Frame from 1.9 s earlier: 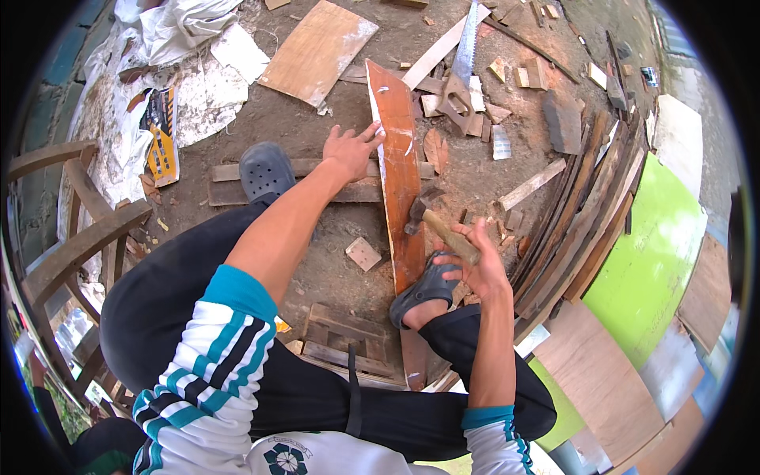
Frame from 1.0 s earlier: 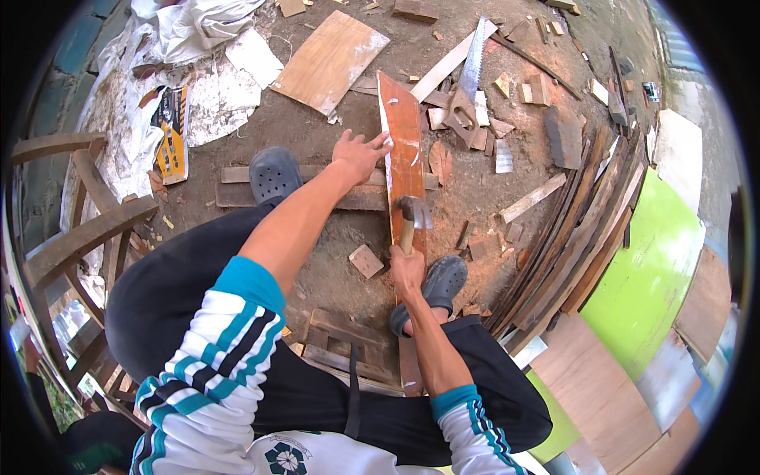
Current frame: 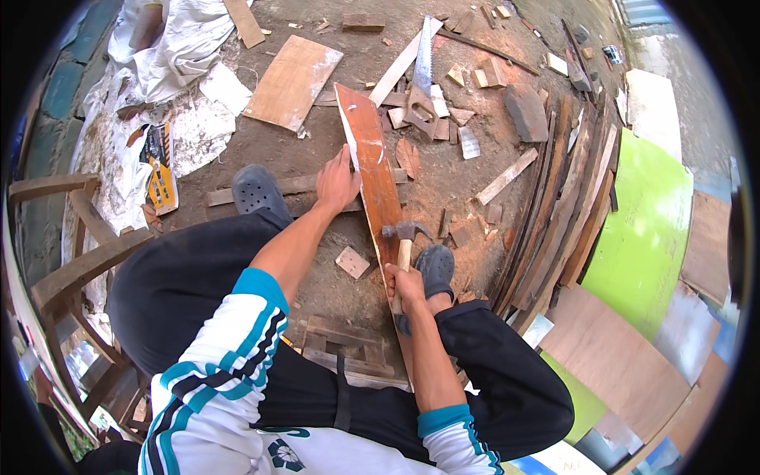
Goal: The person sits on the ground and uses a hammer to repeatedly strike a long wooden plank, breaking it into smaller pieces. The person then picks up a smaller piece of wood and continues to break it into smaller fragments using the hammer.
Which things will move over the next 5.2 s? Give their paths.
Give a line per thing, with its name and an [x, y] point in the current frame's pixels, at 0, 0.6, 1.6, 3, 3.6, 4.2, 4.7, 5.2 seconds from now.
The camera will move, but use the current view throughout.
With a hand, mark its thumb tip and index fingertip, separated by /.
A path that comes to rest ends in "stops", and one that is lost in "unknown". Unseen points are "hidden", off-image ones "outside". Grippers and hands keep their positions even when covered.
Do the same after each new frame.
claw hammer with wooden handle: [405, 252] [408, 249] [419, 257] [425, 227] [429, 231] [410, 240] [423, 252] [393, 253]
long reddish-brown varnished plank: [382, 214] [377, 210] [381, 220] [374, 222] [374, 222] [377, 227] [391, 229] [378, 231]
left hand: [356, 173]/[343, 146] [357, 149]/[340, 152] [357, 146]/[345, 160] [366, 160]/[343, 146] [363, 159]/[342, 144] [374, 160]/[355, 140] [408, 166]/[384, 128] [390, 189]/[369, 182]
right hand: [387, 266]/[389, 272] [394, 264]/[397, 274] [398, 266]/[411, 268] [402, 233]/[405, 245] [398, 239]/[399, 250] [395, 251]/[397, 260] [400, 263]/[409, 277] [376, 267]/[387, 278]

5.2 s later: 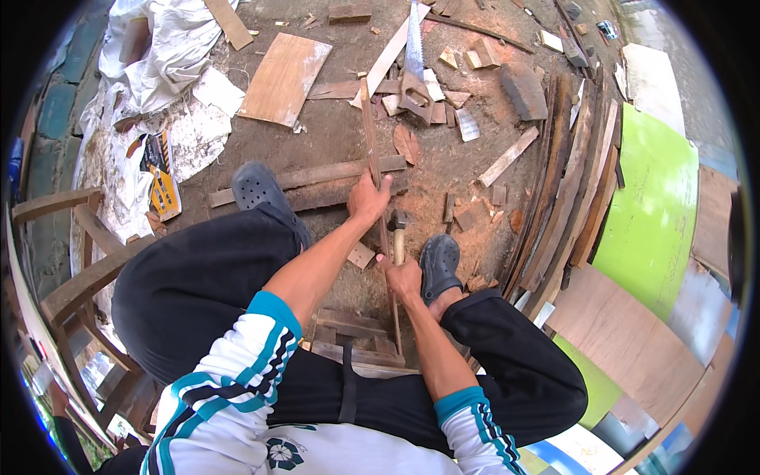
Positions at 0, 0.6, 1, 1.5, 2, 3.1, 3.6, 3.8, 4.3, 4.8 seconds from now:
claw hammer with wooden handle: [399, 241] [401, 247] [409, 243] [437, 216] [383, 129] [432, 260] [492, 289] [466, 310] [447, 307] [427, 319]
long reddish-brown varnished plank: [382, 220] [381, 218] [389, 222] [389, 209] [393, 210] [393, 218] [392, 237] stops
left hand: [392, 177]/[371, 171] [377, 189]/[358, 176] [397, 198]/[370, 164] [383, 178]/[357, 141] [380, 193]/[345, 152] [384, 232]/[377, 236] [388, 204]/[386, 213] [371, 226]/[367, 233] [364, 214]/[347, 222] [359, 191]/[358, 199]
right hand: [382, 256]/[395, 267] [373, 269]/[393, 275] [400, 269]/[407, 269] [424, 230]/[433, 235] [375, 139]/[388, 142] [425, 275]/[425, 285] [498, 321]/[501, 311] [476, 330]/[477, 319] [456, 333]/[456, 323] [442, 332]/[439, 325]

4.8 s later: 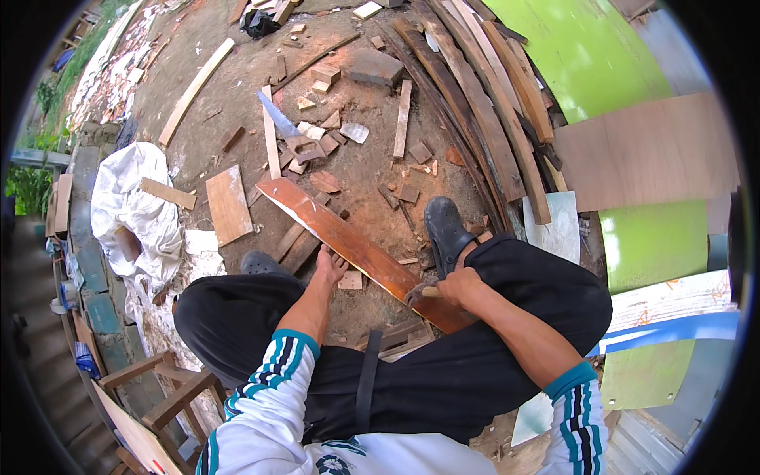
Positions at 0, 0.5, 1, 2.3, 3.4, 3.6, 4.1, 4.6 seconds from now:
claw hammer with wooden handle: [429, 292] [421, 270] [407, 254] [319, 217] [332, 216] [340, 212] [340, 223] [371, 220]
long reddish-brown varnished plank: [361, 252] [348, 249] [333, 244] [333, 228] stops
left hand: [324, 238]/[335, 244] [320, 239]/[335, 246] [313, 231]/[316, 236] [325, 257]/[302, 240] [327, 259]/[307, 240] [327, 259]/[306, 240] [326, 261]/[306, 240] [311, 236]/[300, 215]
right hand: [448, 295]/[447, 291] [443, 278]/[439, 270] [429, 267]/[425, 250] [332, 242]/[344, 232] [339, 237]/[349, 242] [341, 237]/[350, 241] [345, 241]/[358, 247] [386, 240]/[396, 244]

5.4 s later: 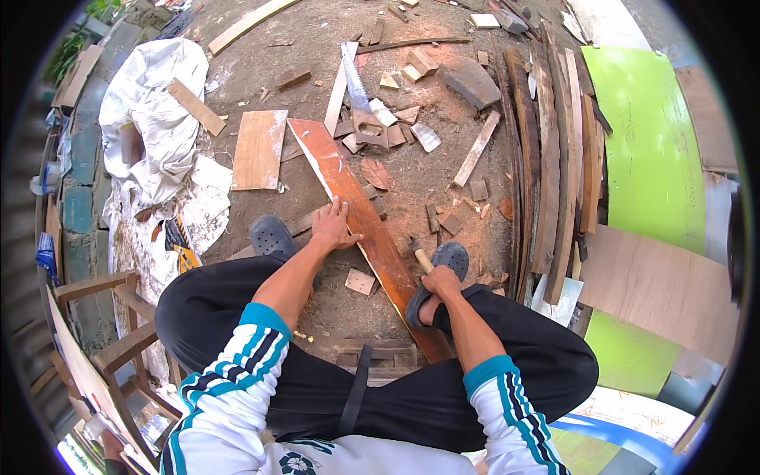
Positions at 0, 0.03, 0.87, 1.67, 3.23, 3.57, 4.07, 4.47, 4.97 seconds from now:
claw hammer with wooden handle: [422, 258] [422, 256] [416, 261] [412, 261] [420, 252] [461, 250] [447, 256] [440, 257] [432, 253]
long reddish-brown varnished plank: [367, 230] [368, 228] [369, 230] [370, 228] [402, 276] [402, 276] [373, 237] [367, 230] [315, 205]
left hand: [360, 237]/[344, 201] [360, 237]/[344, 200] [360, 236]/[338, 204] [382, 216]/[336, 203] [415, 235]/[398, 239] [400, 233]/[378, 217] [379, 241]/[371, 249] [368, 240]/[373, 250] [302, 199]/[315, 198]
right hand: [426, 278]/[435, 276] [426, 277]/[435, 276] [423, 281]/[427, 281] [420, 279]/[422, 282] [415, 243]/[413, 249] [464, 250]/[463, 257] [434, 275]/[445, 269] [423, 284]/[444, 266] [416, 276]/[422, 268]

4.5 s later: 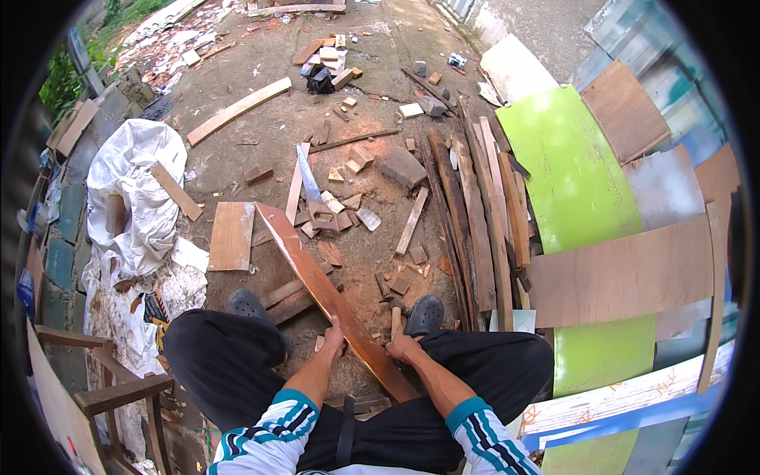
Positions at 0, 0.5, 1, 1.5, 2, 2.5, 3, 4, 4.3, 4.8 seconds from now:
claw hammer with wooden handle: [397, 318] [389, 314] [378, 322] stops
long reddish-brown varnished plank: [330, 303] [285, 278] [234, 232] [339, 165] [448, 205] [449, 233] [452, 240] stops
left hand: [332, 314]/[337, 325] [275, 274]/[284, 276] [168, 176]/[189, 181] [255, 163]/[254, 168] [308, 225]/[298, 217] [339, 257]/[326, 244] [352, 275]/[341, 260] [359, 299]/[347, 283] [363, 293]/[352, 277] [363, 294]/[352, 278]
right hand: [386, 344]/[402, 327] [378, 336]/[383, 331] [340, 332]/[344, 330] [401, 241]/[418, 257] [465, 280]/[472, 290] [452, 316]/[459, 314] [451, 329]/[461, 318] [492, 309]/[501, 305] [492, 309]/[501, 305] [489, 291]/[504, 292]

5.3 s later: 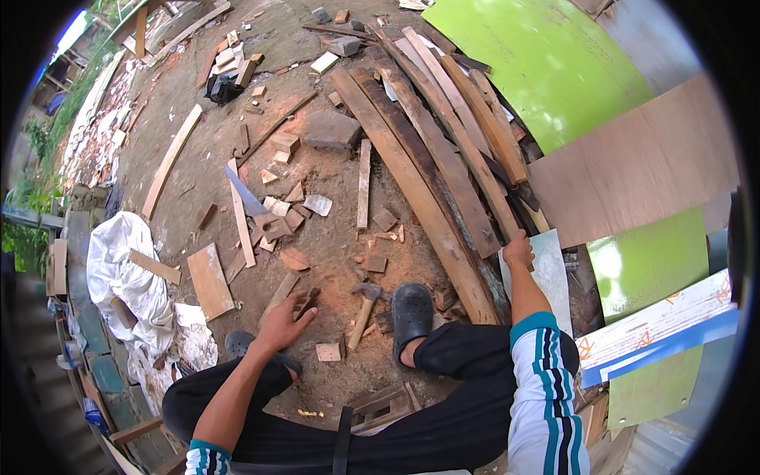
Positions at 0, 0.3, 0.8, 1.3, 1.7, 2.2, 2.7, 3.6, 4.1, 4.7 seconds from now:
long narrow light-brown wooden batten: [458, 131] [463, 139] [463, 139] [463, 139] [463, 139] [463, 139] [463, 139] [463, 139] [464, 141] [456, 150]
right hand: [507, 245]/[520, 234] [499, 240]/[509, 239] [469, 270]/[493, 264] [470, 272]/[491, 267] [468, 276]/[496, 269] [467, 277]/[490, 270] [463, 260]/[492, 254] [476, 254]/[491, 254] [499, 245]/[520, 235] [489, 229]/[508, 225]

